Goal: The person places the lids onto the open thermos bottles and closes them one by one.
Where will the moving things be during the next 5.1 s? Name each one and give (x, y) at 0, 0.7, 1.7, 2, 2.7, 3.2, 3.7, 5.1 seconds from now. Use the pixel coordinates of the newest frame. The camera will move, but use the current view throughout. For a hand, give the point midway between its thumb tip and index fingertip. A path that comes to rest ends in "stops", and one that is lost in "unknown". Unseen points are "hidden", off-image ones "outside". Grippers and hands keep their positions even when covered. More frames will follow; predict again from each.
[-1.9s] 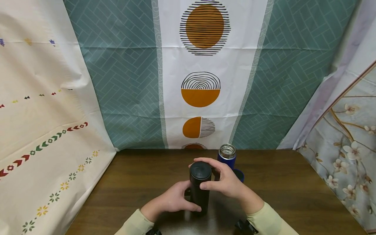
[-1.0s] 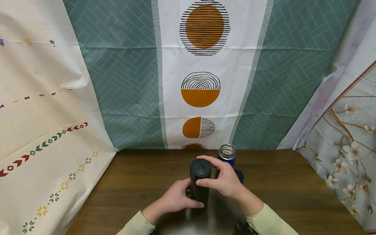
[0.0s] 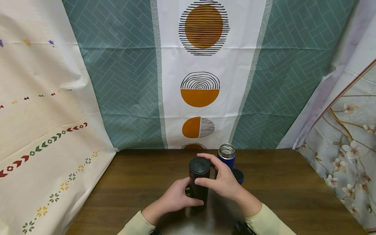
left hand: (202, 193) (201, 200) (201, 200) (202, 198) (202, 195) (202, 193) (201, 193) (201, 197)

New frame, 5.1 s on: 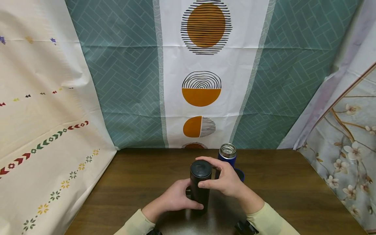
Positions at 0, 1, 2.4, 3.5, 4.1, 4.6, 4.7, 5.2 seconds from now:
black thermos bottle: (200, 195) (200, 191) (200, 199) (199, 198) (198, 195) (192, 186) (190, 184) (184, 172)
black thermos lid: (201, 172) (200, 168) (201, 175) (200, 174) (198, 171) (191, 164) (189, 163) (181, 151)
left hand: (202, 197) (203, 192) (202, 201) (202, 199) (200, 196) (194, 187) (192, 185) (185, 173)
right hand: (196, 171) (195, 167) (195, 176) (195, 174) (192, 170) (186, 163) (184, 162) (178, 150)

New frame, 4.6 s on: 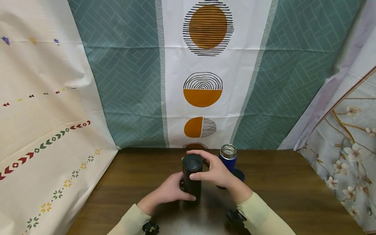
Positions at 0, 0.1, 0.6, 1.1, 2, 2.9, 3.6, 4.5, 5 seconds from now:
black thermos bottle: (193, 186) (191, 184) (185, 172) (181, 166) (179, 164) stops
black thermos lid: (192, 164) (190, 163) (182, 151) (179, 145) stops
left hand: (194, 187) (193, 185) (186, 173) (182, 167) (180, 166) (175, 173) (179, 189) (200, 189) (209, 182)
right hand: (187, 164) (185, 162) (179, 150) (176, 144) (175, 146) (184, 163) (199, 184) (230, 191) (236, 181)

